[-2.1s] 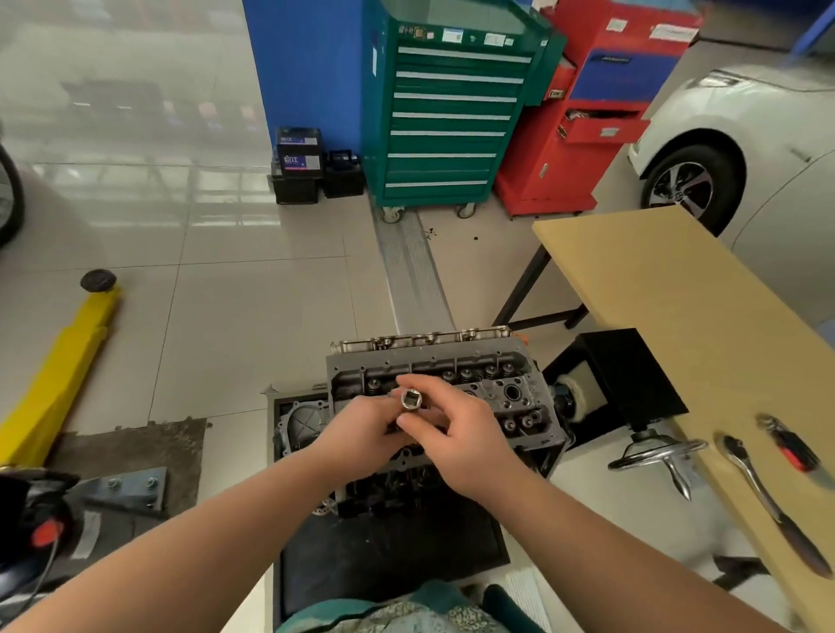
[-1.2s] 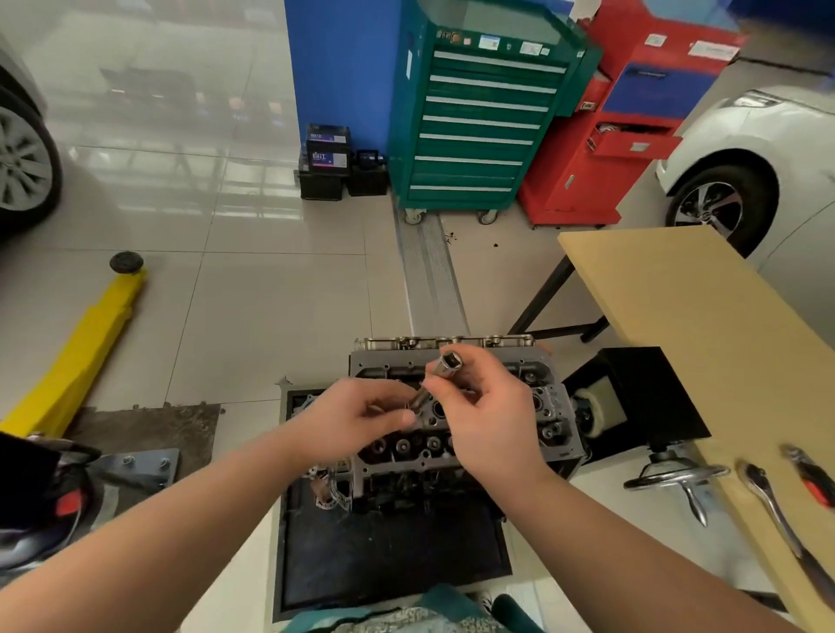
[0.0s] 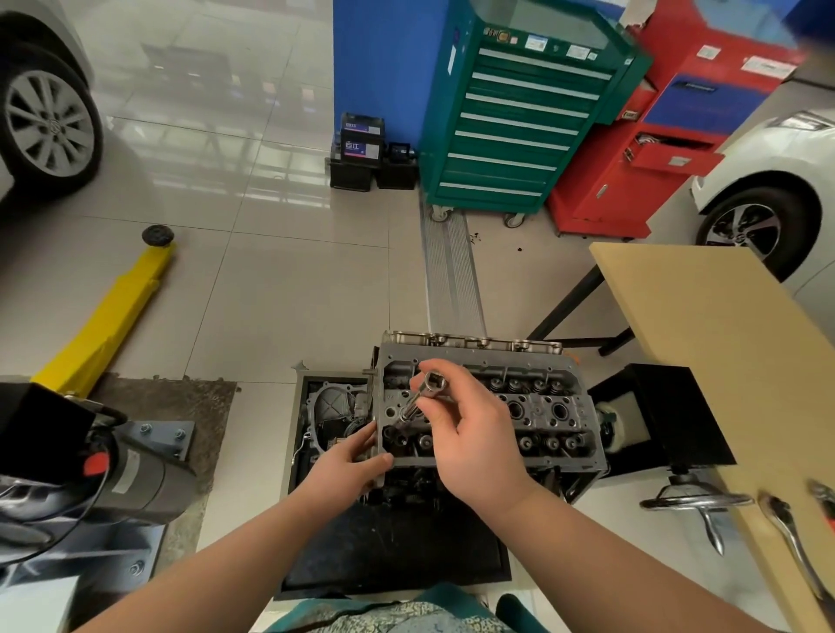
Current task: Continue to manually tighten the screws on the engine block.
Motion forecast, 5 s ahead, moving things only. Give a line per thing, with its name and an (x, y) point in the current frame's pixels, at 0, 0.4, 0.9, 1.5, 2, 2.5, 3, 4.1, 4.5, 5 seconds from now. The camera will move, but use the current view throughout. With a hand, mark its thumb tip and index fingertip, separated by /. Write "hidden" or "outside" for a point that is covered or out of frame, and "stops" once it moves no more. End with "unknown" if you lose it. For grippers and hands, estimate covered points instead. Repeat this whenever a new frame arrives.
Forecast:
chrome socket extension bar: (420, 397) (401, 394) (412, 398) (419, 405) (407, 409) (411, 390) hidden (411, 395) stops
left hand: (391, 454)/(375, 414) (390, 453)/(375, 413) (391, 454)/(375, 414) (410, 428)/(417, 406) (417, 419)/(412, 424) (413, 409)/(416, 391) (417, 416)/(412, 407) (418, 422)/(423, 393) (418, 426)/(416, 408) (407, 414)/(406, 407)
right hand: (426, 398)/(421, 365) (406, 390)/(396, 353) (421, 395)/(409, 362) (397, 403)/(389, 368) (408, 404)/(390, 376) (409, 389)/(406, 373) (381, 387)/(405, 365) (397, 395)/(424, 381) (393, 399)/(424, 384) (388, 413)/(403, 381)

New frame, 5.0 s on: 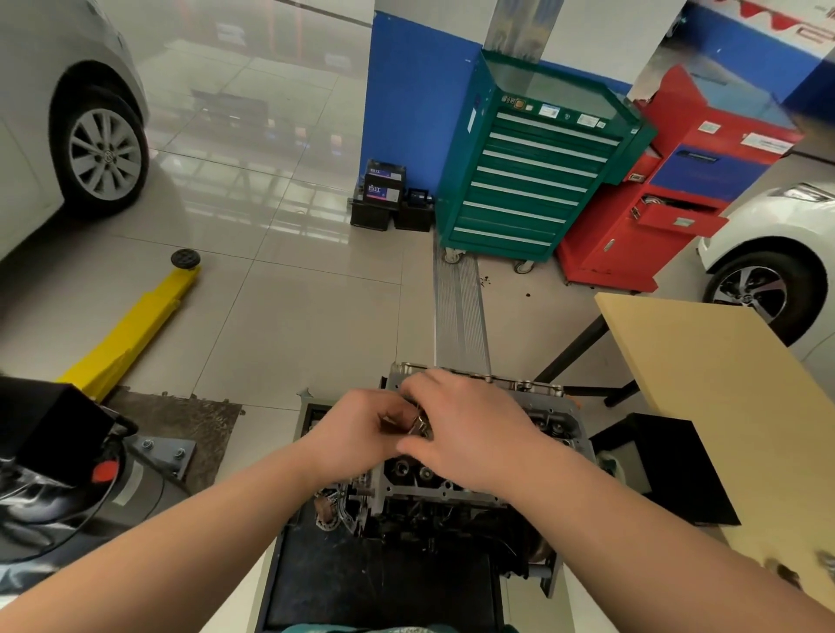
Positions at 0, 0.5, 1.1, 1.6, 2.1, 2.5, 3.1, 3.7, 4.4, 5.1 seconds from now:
left hand: (411, 440)/(410, 433) (416, 439)/(423, 435) (416, 439)/(402, 437) (418, 441)/(425, 436) (422, 446)/(410, 437) (417, 448)/(411, 443) (422, 442)/(410, 437) (414, 442)/(416, 437) (425, 451)/(411, 444) (419, 441)/(409, 442)
right hand: (394, 435)/(410, 405) (412, 423)/(418, 406) (395, 438)/(410, 405) (399, 423)/(424, 413) (390, 419)/(425, 408) (387, 426)/(424, 415) (401, 426)/(412, 412) (392, 433)/(416, 407) (394, 428)/(426, 420) (410, 438)/(411, 417)

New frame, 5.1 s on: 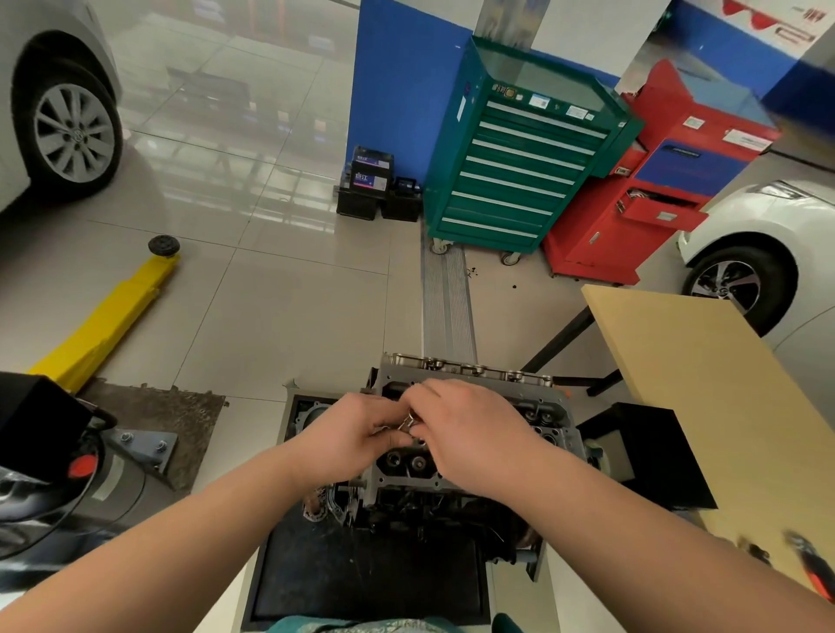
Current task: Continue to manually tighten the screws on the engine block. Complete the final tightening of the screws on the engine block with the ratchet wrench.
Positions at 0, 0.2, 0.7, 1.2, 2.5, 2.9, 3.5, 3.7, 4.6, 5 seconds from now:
chrome socket extension bar: (407, 423) (415, 419) (409, 416) (414, 418) (403, 429) (401, 421) (402, 426) (402, 419) (406, 431) (510, 418)
left hand: (413, 432)/(404, 433) (416, 436)/(422, 415) (407, 434)/(413, 422) (420, 439)/(428, 429) (415, 437)/(400, 444) (405, 432)/(402, 433) (411, 440)/(403, 439) (411, 441)/(409, 435) (420, 436)/(425, 429) (525, 426)/(519, 411)
right hand: (406, 429)/(407, 408) (391, 419)/(428, 408) (386, 421)/(425, 411) (394, 411)/(425, 401) (405, 436)/(407, 416) (400, 432)/(403, 406) (402, 429)/(407, 411) (390, 412)/(415, 399) (516, 521)/(518, 489) outside/(646, 631)

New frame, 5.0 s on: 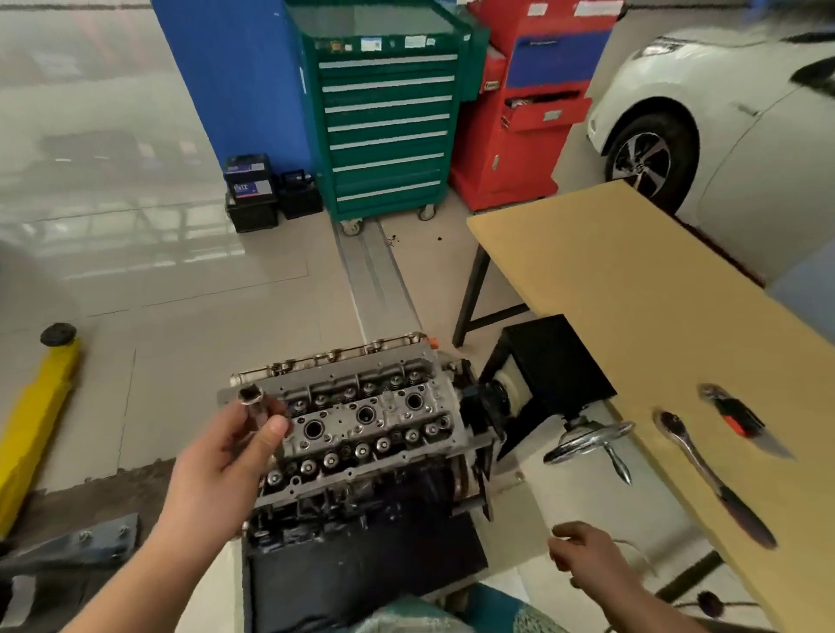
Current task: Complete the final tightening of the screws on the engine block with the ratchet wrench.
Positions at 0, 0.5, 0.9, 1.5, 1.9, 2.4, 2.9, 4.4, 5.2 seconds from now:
chrome socket extension bar: (261, 420) (556, 410) (542, 406) (497, 388) (459, 396) (477, 405) (540, 391) (422, 415) (393, 415)
ratchet wrench with black and red handle: (715, 480) (723, 477) (698, 460) (653, 445) (582, 430) (605, 431) (615, 433) (523, 405) (479, 353)
left hand: (274, 423)/(281, 406) (566, 416)/(568, 415) (546, 403)/(548, 399) (514, 375)/(504, 362) (467, 406)/(469, 413) (489, 414)/(486, 422) (544, 394)/(527, 394) (365, 506)/(342, 451) (354, 494)/(347, 450)
right hand: (551, 547)/(552, 541) (743, 506)/(736, 486) (703, 475)/(698, 463) (638, 399)/(621, 426) (569, 370)/(544, 428) (578, 365)/(564, 421) (589, 361)/(572, 421) (431, 416)/(442, 392) (404, 411)/(413, 383)

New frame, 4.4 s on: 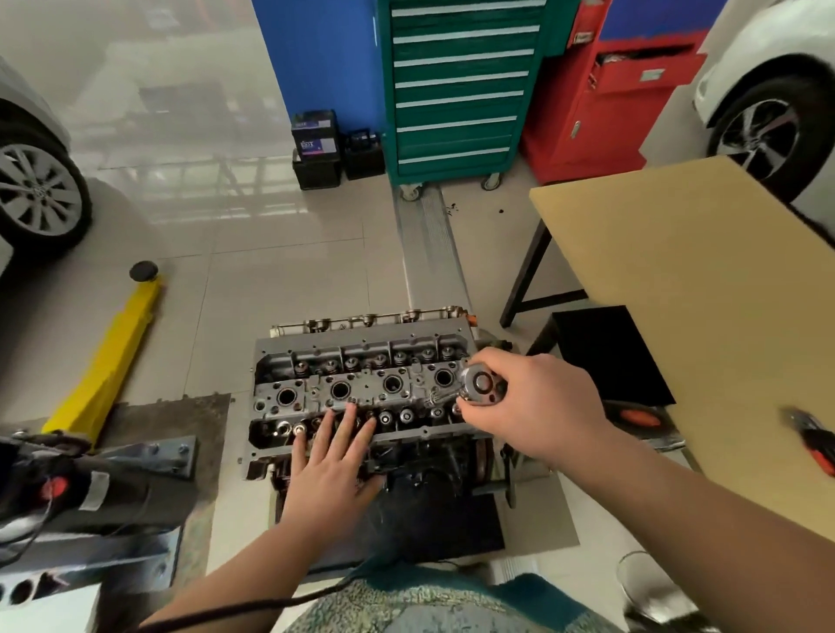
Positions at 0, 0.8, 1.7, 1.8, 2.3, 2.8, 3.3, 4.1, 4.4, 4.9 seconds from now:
chrome socket extension bar: (447, 394) (416, 390) hidden hidden hidden hidden hidden hidden hidden hidden
ratchet wrench with black and red handle: (561, 402) (515, 338) (507, 331) (490, 312) (516, 339) (503, 389) (509, 391) (496, 308) (519, 428) (505, 438)
left hand: (383, 472)/(368, 415) (373, 459)/(372, 415) (464, 399)/(467, 387) (468, 395)/(461, 387) (461, 394)/(464, 390) (456, 374)/(465, 363) (457, 379)/(466, 376) (464, 356)/(459, 361) (449, 377)/(454, 365) (445, 358)/(438, 366)
right hand: (456, 397)/(473, 373) (427, 388)/(442, 360) (490, 364)/(431, 349) (475, 350)/(443, 344) (485, 365)/(454, 358) (479, 395)/(466, 391) (480, 392)/(468, 394) (471, 335)/(461, 334) (470, 412)/(471, 407) (464, 416)/(455, 384)

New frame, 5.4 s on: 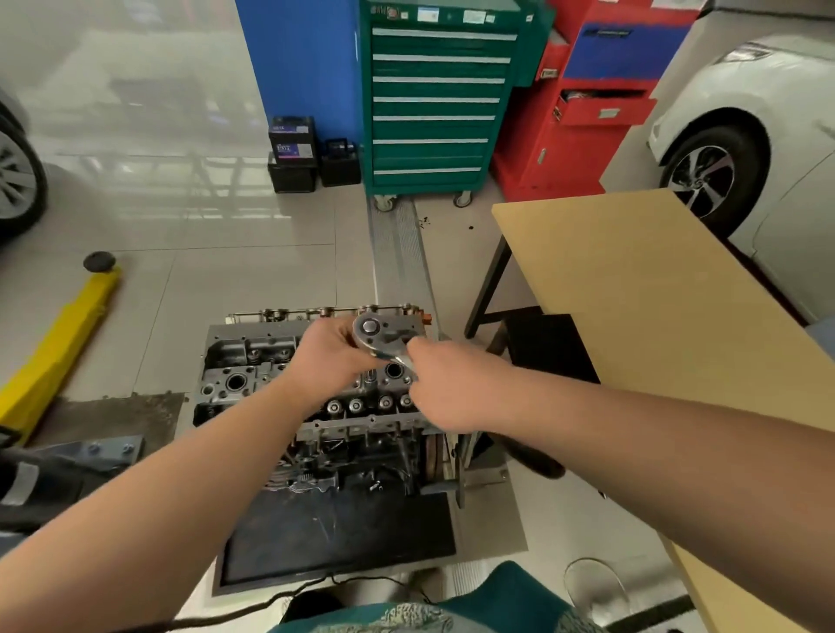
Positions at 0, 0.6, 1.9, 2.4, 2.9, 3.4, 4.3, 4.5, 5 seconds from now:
ratchet wrench with black and red handle: (454, 395) (447, 362) (429, 269) (376, 292) (357, 299) (391, 332) (387, 324) (390, 318) (355, 301)
left hand: (399, 360)/(396, 346) (394, 359)/(407, 345) (375, 323)/(370, 337) (334, 343)/(333, 349) (336, 362)/(332, 359) (319, 367)/(329, 371) (323, 363)/(333, 362) (328, 351)/(338, 354) (303, 340)/(303, 348)
right hand: (421, 380)/(418, 377) (423, 374)/(413, 361) (342, 309)/(393, 304) (287, 337)/(341, 328) (288, 364)/(315, 334) (285, 365)/(336, 338) (279, 369)/(334, 339) (281, 359)/(338, 333) (243, 338)/(312, 329)

